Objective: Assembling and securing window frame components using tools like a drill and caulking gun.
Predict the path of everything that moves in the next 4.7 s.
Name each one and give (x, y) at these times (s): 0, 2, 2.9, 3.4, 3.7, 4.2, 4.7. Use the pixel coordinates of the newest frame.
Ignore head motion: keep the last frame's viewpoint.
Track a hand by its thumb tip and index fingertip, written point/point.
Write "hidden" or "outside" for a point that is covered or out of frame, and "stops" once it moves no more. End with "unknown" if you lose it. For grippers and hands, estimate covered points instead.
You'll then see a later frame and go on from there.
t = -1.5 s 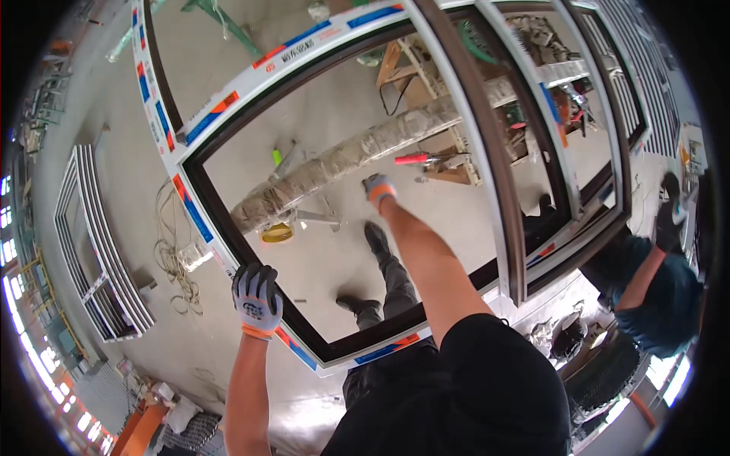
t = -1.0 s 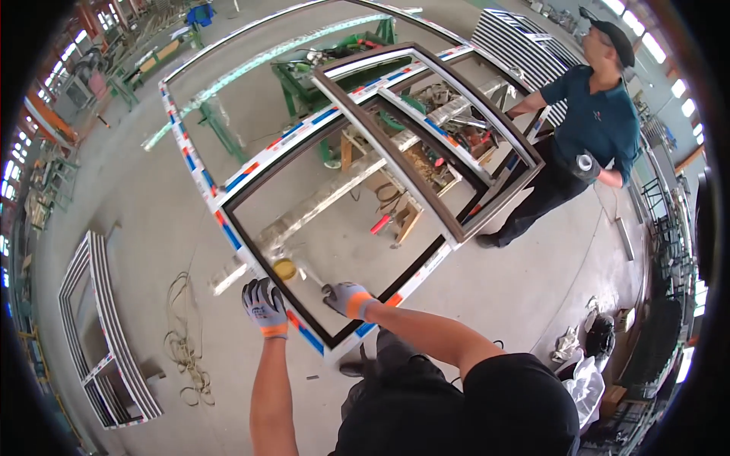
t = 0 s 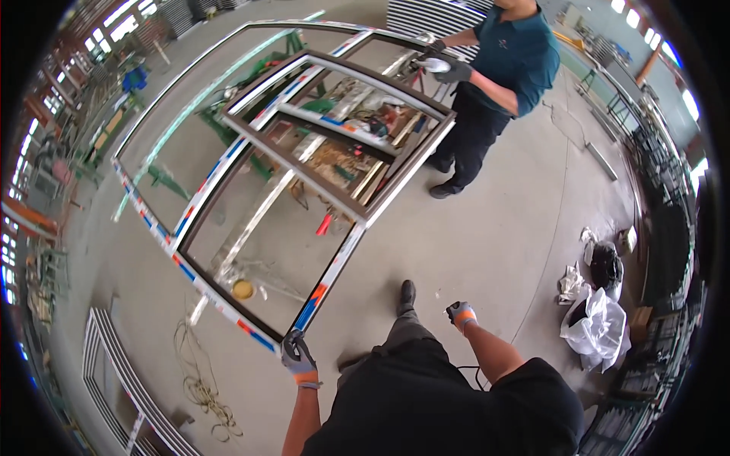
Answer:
small window sash frame: (339, 131) (350, 117) (343, 136) (352, 124) (352, 119) (351, 108) (332, 75)
left hand: (297, 337)/(299, 332) (386, 216)/(375, 208) (335, 230)/(330, 213) (341, 217)/(344, 197) (347, 208)/(347, 194) (346, 177)/(338, 164) (400, 58)/(360, 57)
right hand: (451, 307)/(452, 310) (444, 141)/(431, 136) (444, 155)/(427, 144) (463, 134)/(443, 127) (458, 128)/(449, 138) (462, 109)/(448, 123) (446, 137)/(432, 153)

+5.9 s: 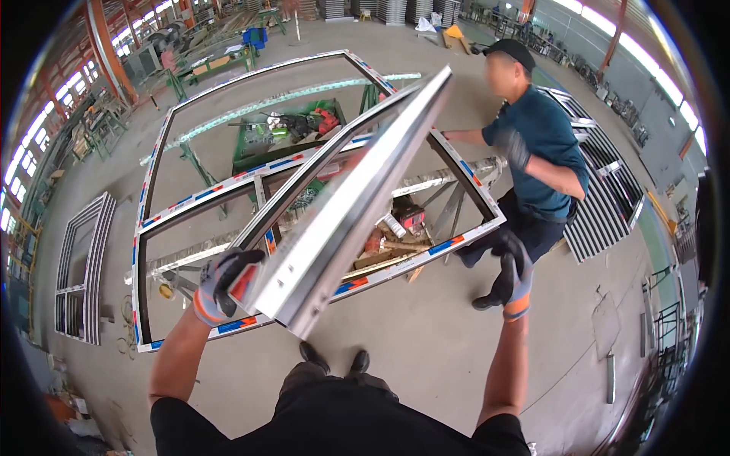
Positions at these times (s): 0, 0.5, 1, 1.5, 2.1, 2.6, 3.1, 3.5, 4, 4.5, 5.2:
small window sash frame: (348, 194) (294, 210) (299, 194) (349, 197) (369, 198) (370, 195) (371, 202) (377, 202) (380, 202) (375, 208) (367, 202)
orange mallet with wooden handle: (383, 244) (383, 244) (383, 244) (383, 244) (383, 244) (383, 244) (383, 244) (383, 244) (383, 244) (383, 244) (397, 248)
left hand: (252, 289)/(254, 260) (235, 307)/(254, 264) (216, 287)/(222, 269) (259, 265)/(248, 257) (278, 265)/(269, 258) (286, 260)/(278, 251) (284, 275)/(281, 265) (292, 273)/(286, 265) (286, 273)/(284, 264) (299, 274)/(293, 267) (317, 267)/(309, 268)
right hand: (506, 256)/(500, 238) (376, 209)/(379, 200) (347, 240)/(358, 228) (405, 236)/(418, 243) (414, 232)/(424, 239) (422, 228)/(429, 233) (419, 239)/(425, 245) (420, 236)/(427, 242) (415, 239)/(421, 244) (417, 243)/(425, 249) (409, 259)/(409, 256)

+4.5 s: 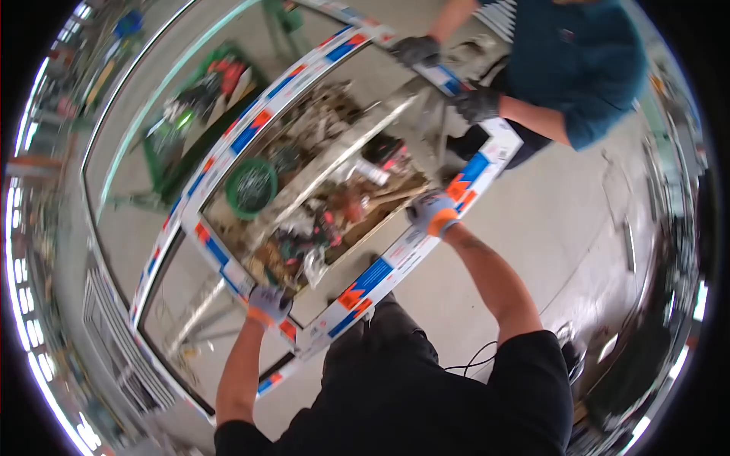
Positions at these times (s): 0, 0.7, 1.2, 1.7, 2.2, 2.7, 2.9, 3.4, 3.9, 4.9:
small window sash frame: (336, 180) (324, 180) (300, 189) (293, 194) (295, 196) (295, 219) (307, 225) (292, 224) (318, 211) (330, 178)
orange mallet with wooden handle: (363, 203) (382, 190) (312, 208) (144, 163) (222, 220) (295, 261) (345, 325) (330, 347) (356, 315) (420, 111)
left hand: (290, 302)/(280, 296) (304, 289)/(296, 291) (310, 285)/(301, 286) (310, 283)/(305, 288) (309, 282)/(303, 288) (303, 278)/(297, 276) (306, 278)/(301, 274) (301, 279)/(293, 278) (295, 283)/(288, 276) (292, 296)/(285, 295)
right hand: (410, 210)/(423, 213) (402, 201)/(399, 194) (341, 204)/(334, 188) (167, 215)/(168, 200) (238, 230)/(238, 210) (311, 281)/(318, 274) (354, 336)/(362, 332) (347, 360)/(346, 350) (364, 336)/(377, 326) (427, 131)/(436, 136)

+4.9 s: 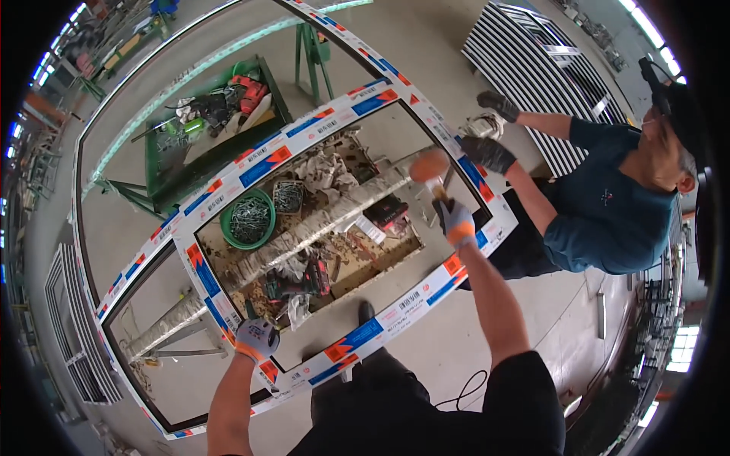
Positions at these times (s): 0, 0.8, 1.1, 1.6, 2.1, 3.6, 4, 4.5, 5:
small window sash frame: (333, 228) (330, 223) (304, 247) (312, 239) (311, 239) (313, 246) (310, 248) (307, 250) (291, 273)
orange mallet with wooden handle: (433, 180) (436, 44) (374, 88) (165, 189) (245, 245) (342, 258) (353, 239) (332, 258) (332, 258)
left hand: (276, 337)/(269, 334) (278, 339)/(270, 336) (282, 339)/(274, 332) (280, 326)/(267, 314) (281, 319)/(270, 307) (261, 302)/(252, 294) (259, 304)/(251, 296) (260, 300)/(249, 292) (237, 321)/(231, 316)
right hand: (437, 201)/(443, 206) (424, 70)/(434, 80) (404, 98)/(403, 95) (198, 210)/(211, 193) (262, 258)/(273, 250) (366, 266)/(372, 250) (359, 249)/(368, 240) (299, 300)/(301, 280) (270, 350)/(261, 327)

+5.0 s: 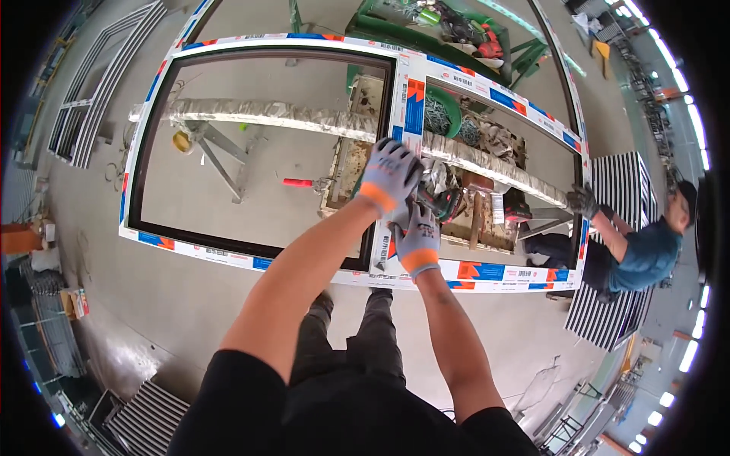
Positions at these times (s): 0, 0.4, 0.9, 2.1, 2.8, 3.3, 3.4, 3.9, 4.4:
long thin aluminium glazing strip: hidden hidden (298, 85) (356, 34) (356, 53) (367, 56) (366, 56) (373, 60) (375, 62)
left hand: (415, 172)/(410, 163) (306, 248)/(307, 236) (307, 252)/(304, 243) (343, 35)/(339, 21) (331, 47)/(326, 42) (304, 43)/(301, 40) (299, 42)/(296, 40) (290, 43)/(284, 40) (297, 45)/(292, 46)
right hand: (395, 225)/(412, 198) (400, 211)/(415, 192) (392, 127)/(412, 114) stops

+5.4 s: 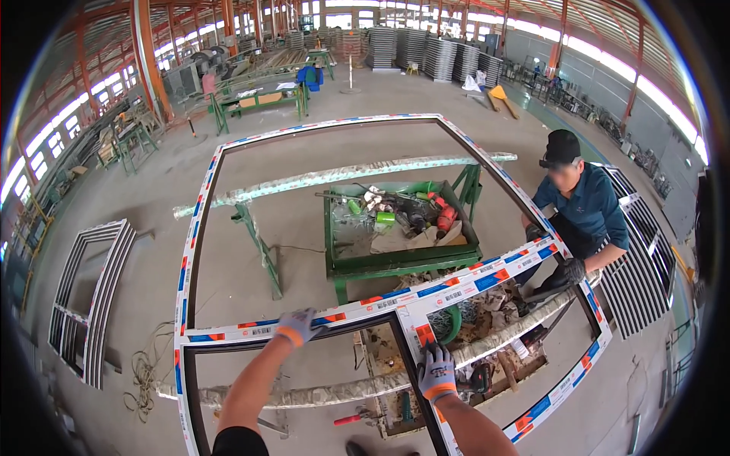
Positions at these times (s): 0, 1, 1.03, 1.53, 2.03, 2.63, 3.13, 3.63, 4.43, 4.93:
green and red cordless drill: (473, 378) (473, 378) (473, 378) (473, 378) (473, 378) (464, 382) (472, 386) (535, 396) (529, 396) (528, 392)
long thin aluminium glazing strip: (365, 306) (379, 295) (379, 295) (379, 295) hidden hidden hidden hidden hidden hidden
crumpled clear plastic wrapper: hidden hidden hidden hidden (462, 405) (462, 405) (462, 405) (485, 382) (474, 384) (474, 384)
left hand: (327, 328)/(313, 312) (364, 397)/(351, 382) (362, 418)/(349, 404) outside (453, 434)/(450, 425) (462, 408)/(457, 401) (457, 414)/(456, 404) (455, 411)/(454, 402) (455, 323)/(452, 316) (460, 317)/(457, 317)
right hand: (422, 367)/(430, 351) (415, 361)/(422, 346) (415, 362)/(421, 347) (416, 404)/(420, 387) (514, 427)/(519, 414) (448, 388)/(445, 377) (467, 396)/(458, 385) (525, 413)/(524, 398) (523, 411)/(522, 399) (521, 408)/(521, 397)

